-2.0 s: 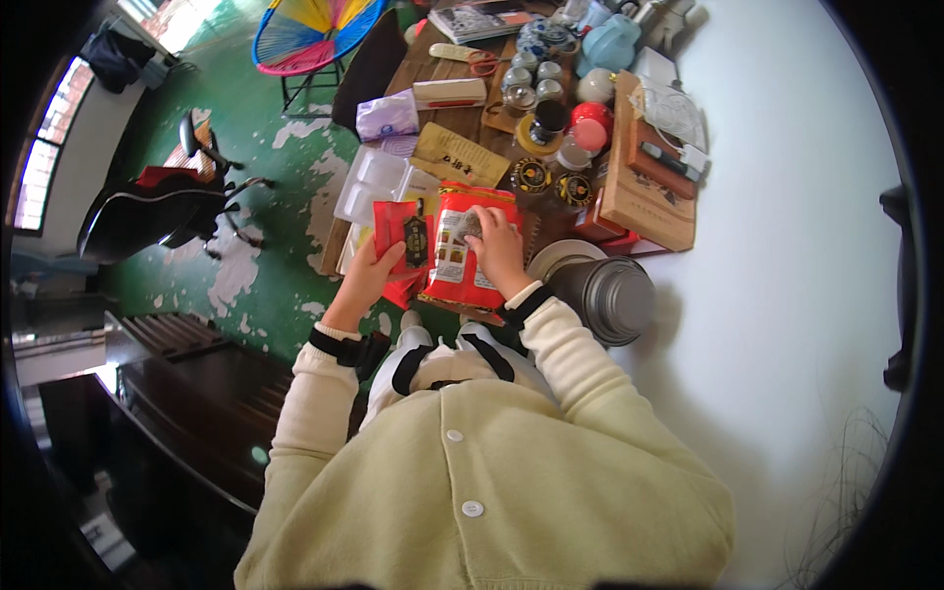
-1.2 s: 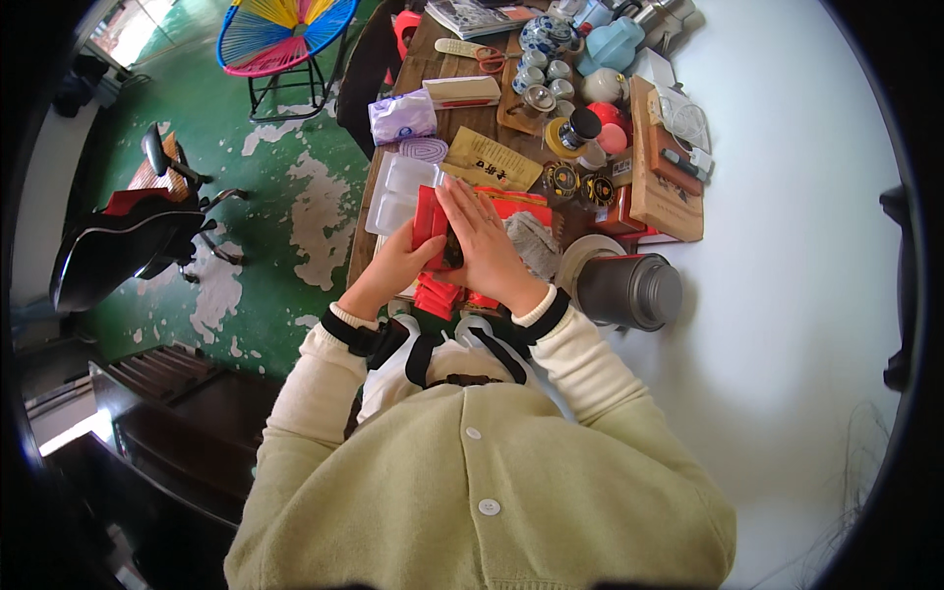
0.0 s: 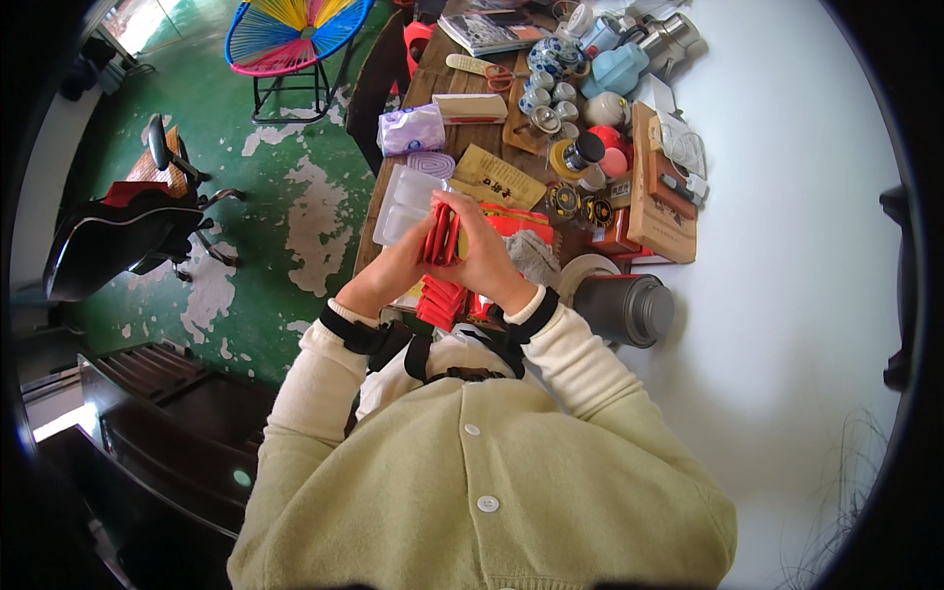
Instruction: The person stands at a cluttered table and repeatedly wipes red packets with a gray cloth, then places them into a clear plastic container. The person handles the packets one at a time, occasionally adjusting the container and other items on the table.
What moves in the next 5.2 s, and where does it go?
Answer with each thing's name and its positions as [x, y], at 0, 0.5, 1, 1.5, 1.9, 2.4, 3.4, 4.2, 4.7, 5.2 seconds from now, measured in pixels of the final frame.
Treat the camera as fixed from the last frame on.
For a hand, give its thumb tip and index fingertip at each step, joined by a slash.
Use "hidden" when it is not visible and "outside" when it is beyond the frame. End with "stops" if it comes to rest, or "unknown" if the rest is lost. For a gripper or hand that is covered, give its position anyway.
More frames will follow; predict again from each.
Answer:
stack of small red packets: [441, 235] [440, 224] [415, 217] [409, 223] [405, 239] [403, 245] [404, 246] [406, 245] [408, 247] [415, 237]
left hand: [446, 234]/[453, 207] [420, 218]/[437, 205] [409, 220]/[413, 205] [390, 241]/[383, 226] [393, 247]/[393, 242] [390, 251]/[391, 246] [391, 255]/[389, 247] [394, 257]/[389, 243] [395, 257]/[390, 245] [393, 256]/[385, 239]
right hand: [425, 268]/[437, 192] [426, 254]/[453, 176] [423, 233]/[431, 194] [423, 235]/[417, 212] [420, 246]/[409, 232] [409, 254]/[411, 240] [410, 251]/[414, 237] [410, 260]/[410, 235] [412, 263]/[415, 242] [437, 246]/[438, 217]

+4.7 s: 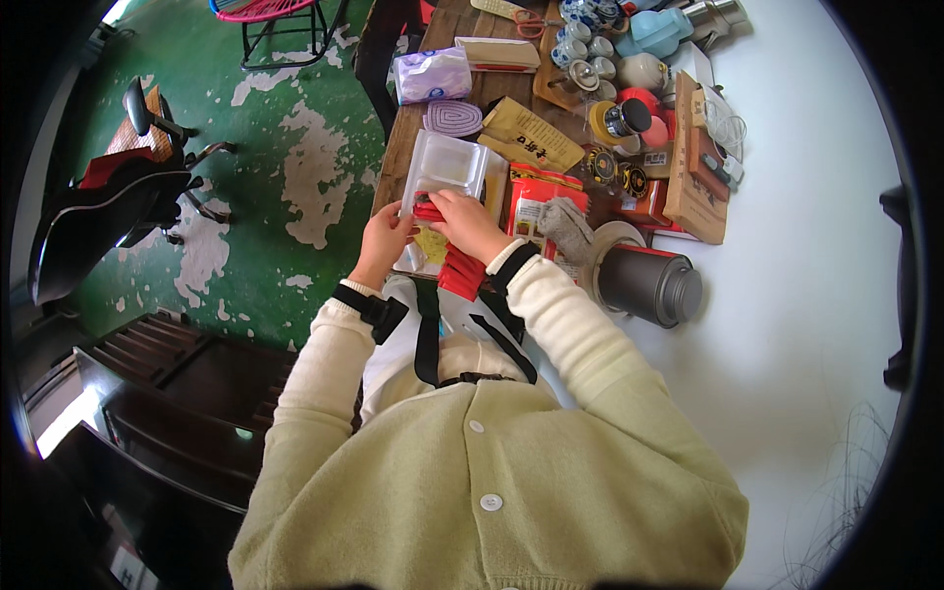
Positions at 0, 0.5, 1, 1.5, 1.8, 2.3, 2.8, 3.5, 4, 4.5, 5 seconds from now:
gray cloth: [563, 227] [563, 227] [557, 222] [551, 218] [547, 217] [577, 193] [554, 174] [555, 172] [541, 163] [547, 170] [536, 180]
stack of small red packets: [465, 263] [465, 263] [484, 242] [484, 252] [488, 247] [517, 218] [525, 197] [530, 197] [518, 184] [502, 175] [512, 185]
left hand: [411, 216]/[404, 202] [411, 218]/[402, 198] [455, 257]/[478, 238] [463, 241]/[477, 231] [461, 241]/[478, 229] [494, 221]/[489, 206] [508, 192]/[507, 182] [510, 196]/[508, 183] [499, 184]/[494, 171] [483, 176]/[477, 166] [492, 187]/[493, 171]
right hand: [430, 225]/[434, 201] [463, 210]/[464, 176] [545, 226]/[552, 203] [540, 242]/[553, 201] [541, 236]/[553, 196] [559, 206]/[590, 169] [539, 194]/[569, 162] [539, 187]/[569, 162] [534, 181]/[556, 160] [556, 170]/[569, 162] [542, 176]/[548, 151]

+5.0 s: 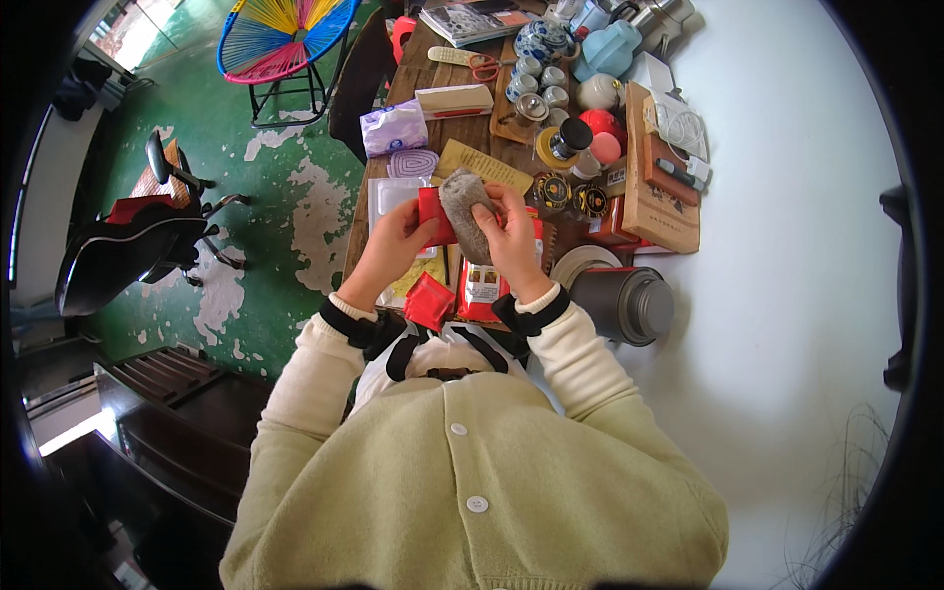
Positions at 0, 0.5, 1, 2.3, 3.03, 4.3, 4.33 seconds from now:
left hand: [433, 222]/[437, 207] [429, 229]/[436, 212] [427, 229]/[432, 212] [436, 226]/[441, 207] [417, 214]/[420, 194] [417, 210]/[412, 183] [418, 212]/[414, 186]
right hand: [474, 206]/[482, 183] [479, 210]/[475, 196] [475, 208]/[474, 187] [452, 199]/[472, 160] [458, 196]/[480, 160] [463, 192]/[475, 166] [463, 192]/[475, 167]

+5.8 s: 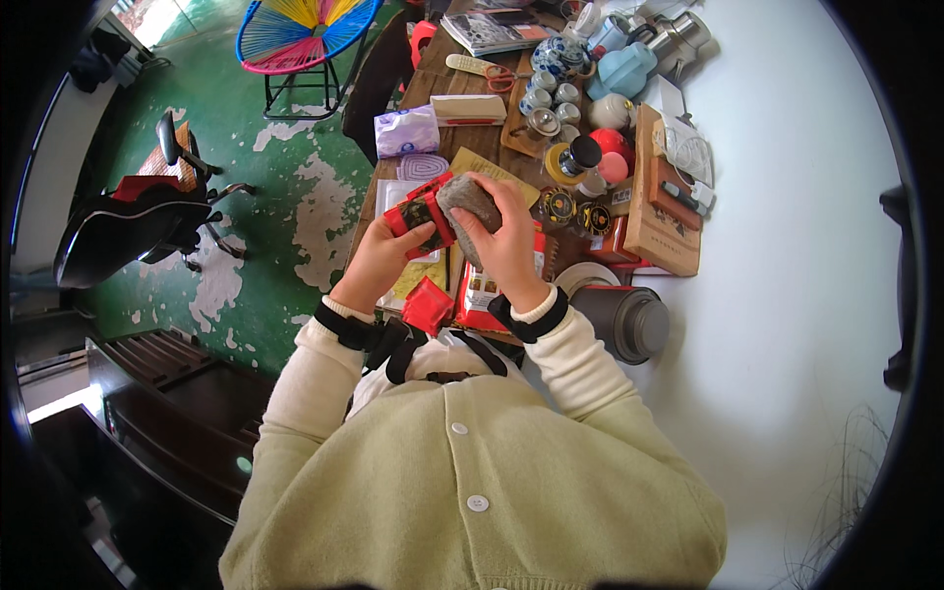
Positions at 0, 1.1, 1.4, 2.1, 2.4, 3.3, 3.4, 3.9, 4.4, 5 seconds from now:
gray cloth: [468, 208] [473, 201] [470, 209] [483, 197] [454, 214] [514, 231] [511, 240] [524, 236] [532, 246] [544, 260]
stack of small red packets: [420, 217] [418, 218] [421, 224] [429, 224] [417, 212] [419, 219] [422, 220] [435, 220] [445, 218] [458, 212]
left hand: [430, 225]/[434, 202] [418, 230]/[426, 199] [421, 236]/[430, 203] [428, 238]/[436, 204] [425, 224]/[435, 198] [415, 229]/[422, 202] [416, 230]/[421, 202] [432, 232]/[440, 205] [438, 227]/[447, 205] [428, 201]/[454, 200]
right hand: [455, 209]/[474, 176] [460, 202]/[480, 169] [457, 212]/[472, 178] [473, 197]/[493, 167] [448, 224]/[464, 184] [508, 238]/[525, 210] [506, 250]/[522, 222] [504, 234]/[518, 219] [481, 226]/[490, 228] [458, 244]/[473, 238]

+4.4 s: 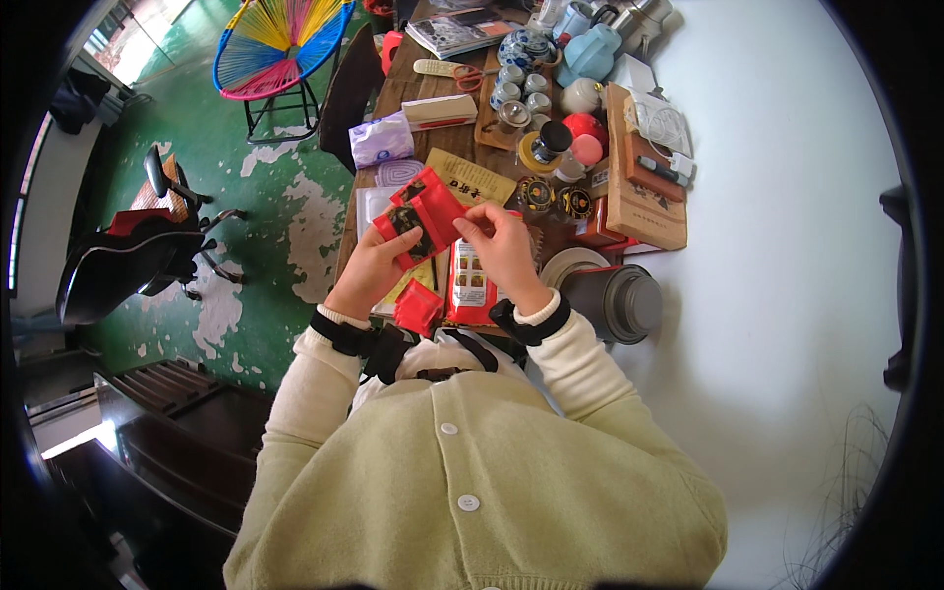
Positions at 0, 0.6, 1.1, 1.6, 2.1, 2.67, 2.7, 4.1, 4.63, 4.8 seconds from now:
gray cloth: [510, 235] [521, 247] [497, 236] [497, 236] [505, 227] [436, 210] [435, 210] [495, 235] [502, 241] [502, 241]
left hand: [414, 226]/[422, 205] [403, 203]/[428, 199] [403, 225]/[411, 209] [401, 228]/[407, 216] [405, 233]/[414, 217] [415, 221]/[428, 204] [414, 221]/[427, 204] [397, 227]/[409, 212] [407, 217]/[418, 202] [405, 217]/[413, 200]
right hand: [456, 221]/[466, 223] [435, 240]/[448, 232] [491, 252]/[498, 237] [494, 249]/[505, 230] [496, 239]/[512, 217] [430, 232]/[446, 190] [429, 233]/[444, 190] [491, 250]/[512, 209] [400, 250]/[423, 178] [399, 251]/[416, 182]

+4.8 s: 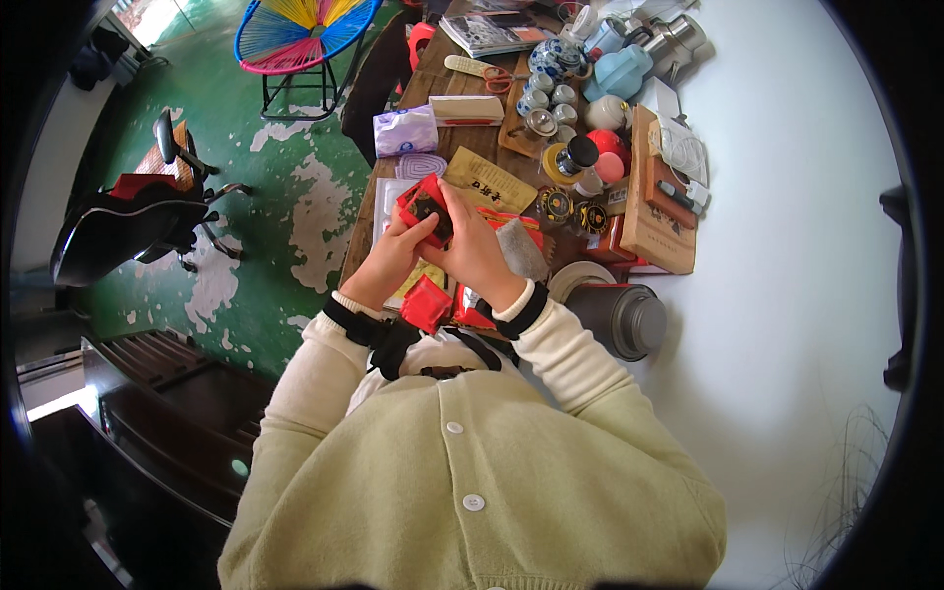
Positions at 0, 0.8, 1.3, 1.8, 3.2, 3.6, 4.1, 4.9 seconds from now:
stack of small red packets: [425, 209] [431, 217] [425, 229] [426, 232] [419, 233] [418, 245] [402, 240] [404, 246]
left hand: [427, 213]/[437, 196] [418, 225]/[431, 205] [427, 249]/[432, 210] [432, 250]/[443, 226] [426, 232]/[425, 229] [426, 252]/[421, 242] [387, 255]/[377, 241] [390, 255]/[388, 244]
right hand: [417, 247]/[444, 179] [429, 251]/[445, 178] [427, 268]/[435, 187] [424, 274]/[427, 194] [416, 254]/[424, 217] [423, 253]/[427, 225] [417, 237]/[408, 219] [420, 238]/[408, 225]

